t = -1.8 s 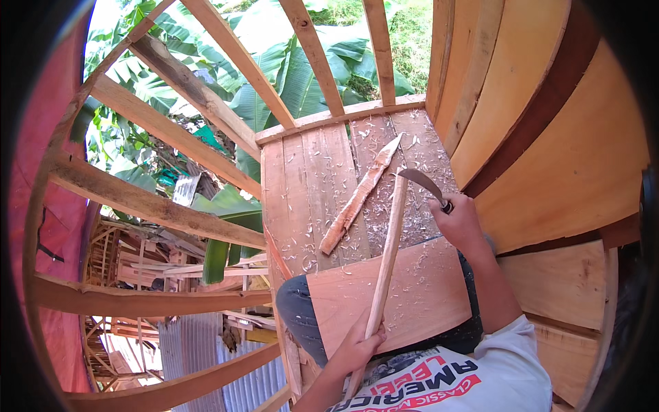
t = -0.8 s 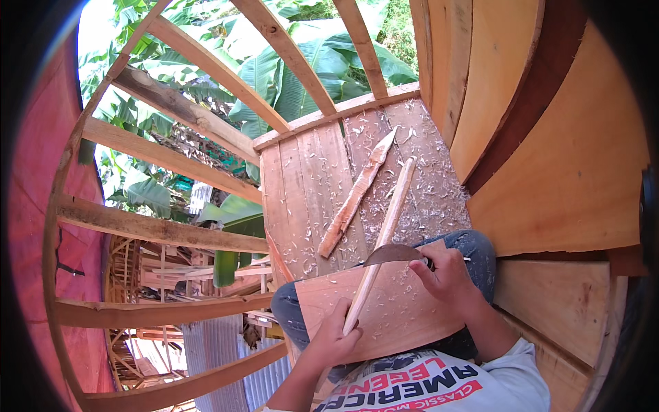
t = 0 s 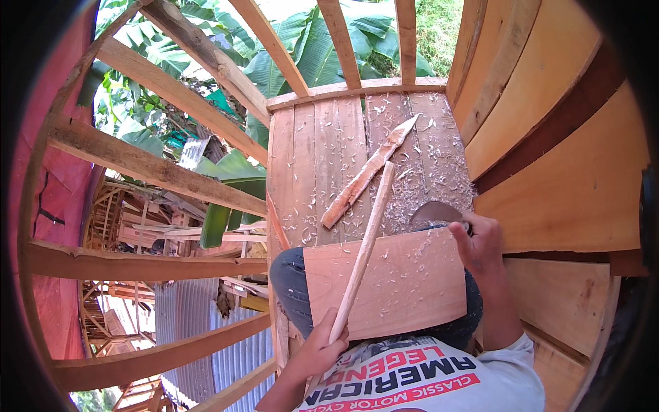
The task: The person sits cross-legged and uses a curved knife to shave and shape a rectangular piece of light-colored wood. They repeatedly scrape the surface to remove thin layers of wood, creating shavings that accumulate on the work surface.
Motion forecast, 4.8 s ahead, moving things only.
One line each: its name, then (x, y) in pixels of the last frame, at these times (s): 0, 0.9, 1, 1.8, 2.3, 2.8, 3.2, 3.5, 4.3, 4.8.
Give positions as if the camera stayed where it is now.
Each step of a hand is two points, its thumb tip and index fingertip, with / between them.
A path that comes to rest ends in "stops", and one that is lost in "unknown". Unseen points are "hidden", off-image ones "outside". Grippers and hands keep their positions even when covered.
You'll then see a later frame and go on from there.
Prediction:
curved knife: (445, 212) (405, 239) (427, 211) (442, 216) (441, 209) (473, 180) (460, 217) (454, 237) (468, 255) (401, 306)
rectangular light wood slat: (364, 255) (384, 262) (390, 259) (403, 257) (403, 256) (400, 255) (411, 250) (405, 221) (390, 270) (382, 301)
left hand: (347, 343)/(347, 324) (355, 347)/(359, 328) (358, 346)/(362, 327) (363, 342)/(369, 322) (365, 341)/(370, 323) (364, 344)/(370, 324) (375, 334)/(373, 314) (388, 309)/(368, 282) (366, 337)/(346, 317) (363, 365)/(342, 358)
right hand: (450, 221)/(467, 232) (408, 247)/(441, 242) (418, 236)/(447, 236) (433, 237)/(456, 239) (436, 229)/(456, 234) (465, 207)/(474, 225) (451, 236)/(453, 256) (440, 255)/(441, 270) (456, 256)/(458, 278) (403, 312)/(429, 313)

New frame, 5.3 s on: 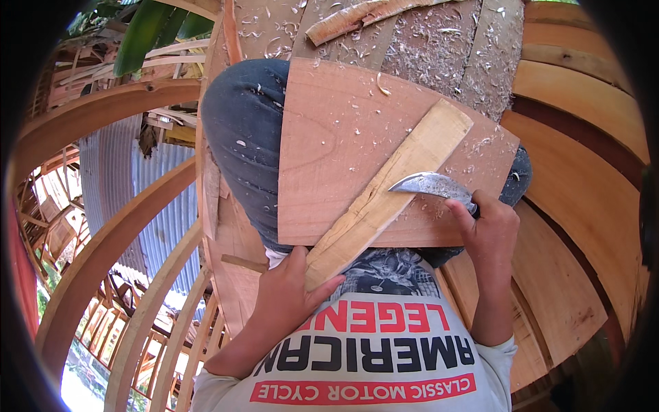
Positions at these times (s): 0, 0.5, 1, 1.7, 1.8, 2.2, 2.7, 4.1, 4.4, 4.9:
curved knife: (441, 186) (543, 158) (432, 199) (441, 191) (453, 186) (486, 157) (547, 171) (400, 239) (414, 229) (562, 185)
rectangular light wood slat: (391, 191) (395, 194) (395, 191) (395, 197) (395, 197) (398, 193) (390, 190) (402, 188) (403, 185) (406, 191)
right hand: (443, 200)/(474, 209) (518, 172)/(523, 199) (432, 214)/(467, 215) (442, 207)/(476, 215) (453, 199)/(486, 208) (484, 170)/(505, 185) (530, 187)/(534, 218) (406, 251)/(441, 252) (414, 240)/(453, 238) (543, 195)/(543, 227)

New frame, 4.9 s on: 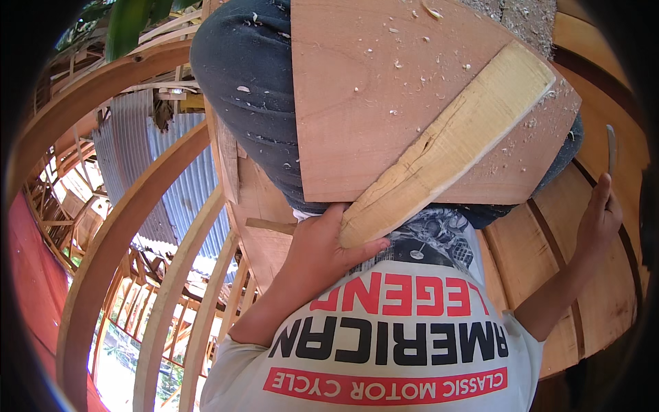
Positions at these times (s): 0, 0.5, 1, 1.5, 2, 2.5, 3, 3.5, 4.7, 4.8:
curved knife: (612, 163) (456, 199) (464, 189) (462, 193) (615, 152) (595, 178) (494, 192) (519, 201) (565, 139) (575, 128)
rectangular light wood slat: (453, 142) (453, 131) (448, 124) (442, 124) (439, 141) (442, 151) (451, 153) (459, 154) (463, 162) (489, 140)
left hand: (374, 246)/(352, 214) (384, 245)/(369, 213) (385, 241)/(367, 210) (386, 245)/(363, 209) (385, 250)/(360, 220) (384, 263)/(364, 232) (388, 269)/(366, 239) (392, 273)/(371, 243) (398, 267)/(368, 233) (414, 262)/(380, 218)
right hand: (595, 169)/(590, 202) (453, 217)/(500, 209) (465, 202)/(514, 200) (465, 207)/(513, 203) (591, 163)/(587, 183) (574, 185)/(571, 191) (496, 213)/(524, 221) (539, 214)/(548, 224) (559, 155)/(544, 142) (558, 153)/(541, 119)

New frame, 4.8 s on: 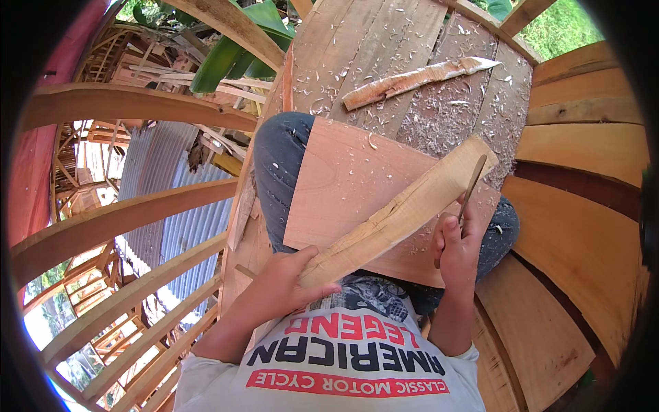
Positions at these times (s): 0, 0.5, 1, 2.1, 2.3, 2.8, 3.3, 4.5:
curved knife: (467, 194) (532, 196) (537, 211) (488, 207) (503, 195) (489, 211) (517, 204) (466, 220)
rectangular light wood slat: (402, 216) (460, 209) (452, 206) (515, 165) (512, 169) (395, 63) (298, 148) (417, 168)
left hand: (335, 292)/(320, 262) (385, 305)/(400, 280) (362, 262)/(362, 205) (422, 260)/(420, 215) (410, 264)/(410, 226) (449, 228)/(452, 189) (480, 242)/(477, 191) (355, 260)/(348, 239)
right hand: (444, 211)/(443, 197) (498, 197)/(493, 199) (528, 196)/(513, 211) (490, 227)/(462, 233) (500, 207)/(486, 210) (482, 225)/(457, 218) (495, 224)/(481, 201) (464, 236)/(447, 250)

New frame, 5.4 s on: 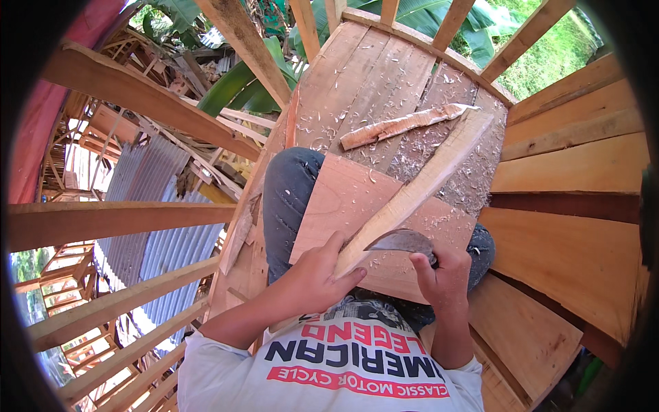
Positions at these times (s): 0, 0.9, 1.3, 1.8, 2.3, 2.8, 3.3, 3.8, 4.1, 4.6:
curved knife: (408, 242) (411, 238) (414, 225) (449, 215) (435, 223) (439, 219) (410, 234) (437, 218) (436, 224) (500, 200)
rectangular light wood slat: (412, 196) (421, 194) (415, 190) (404, 206) (413, 194) (406, 212) (407, 205) (410, 209) (412, 212) (409, 218)
left hand: (365, 273)/(350, 247) (361, 269)/(349, 247) (359, 266)/(349, 243) (351, 275)/(341, 255) (353, 269)/(339, 243) (354, 280)/(342, 257) (351, 277)/(339, 254) (352, 280)/(344, 254) (350, 282)/(342, 255) (343, 286)/(340, 259)
right hand: (415, 245)/(435, 257) (406, 244)/(435, 252) (408, 232)/(443, 237) (449, 221)/(459, 239) (441, 226)/(464, 243) (429, 228)/(449, 242) (421, 236)/(445, 248) (432, 231)/(445, 242) (438, 233)/(448, 241) (470, 218)/(475, 236)

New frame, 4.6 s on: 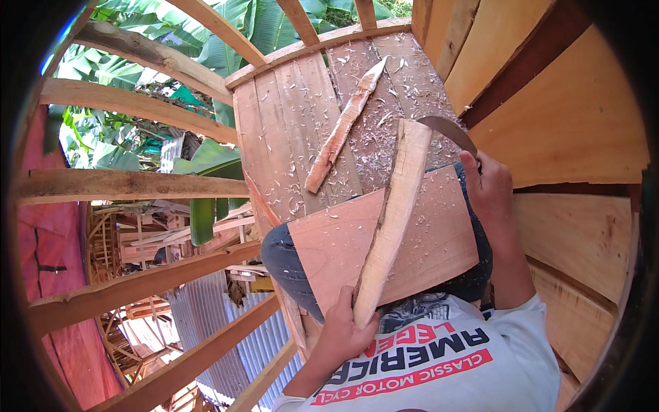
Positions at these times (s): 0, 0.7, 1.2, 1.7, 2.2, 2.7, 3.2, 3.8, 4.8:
curved knife: (457, 135) (433, 194) (412, 233) (387, 265) (468, 161) (456, 158) (400, 237) (443, 166) hidden
rectangular light wood slat: (394, 218) (400, 232) (387, 224) (378, 224) (393, 226) (401, 239) (383, 230) (367, 223) (446, 281)
left hand: (377, 314)/(360, 295) (374, 337)/(371, 318) (371, 340)/(374, 321) (370, 337)/(371, 317) (379, 340)/(376, 319) (379, 344)/(378, 324) (376, 338)/(374, 318) (370, 332)/(371, 311) (595, 363)/(619, 336)
right hand: (441, 179)/(463, 186) (423, 223)/(448, 217) (411, 245)/(447, 221) (395, 266)/(430, 248) (454, 179)/(475, 188) (445, 181)/(467, 190) (400, 248)/(439, 226) (444, 174)/(460, 182) (465, 189)/(449, 180)

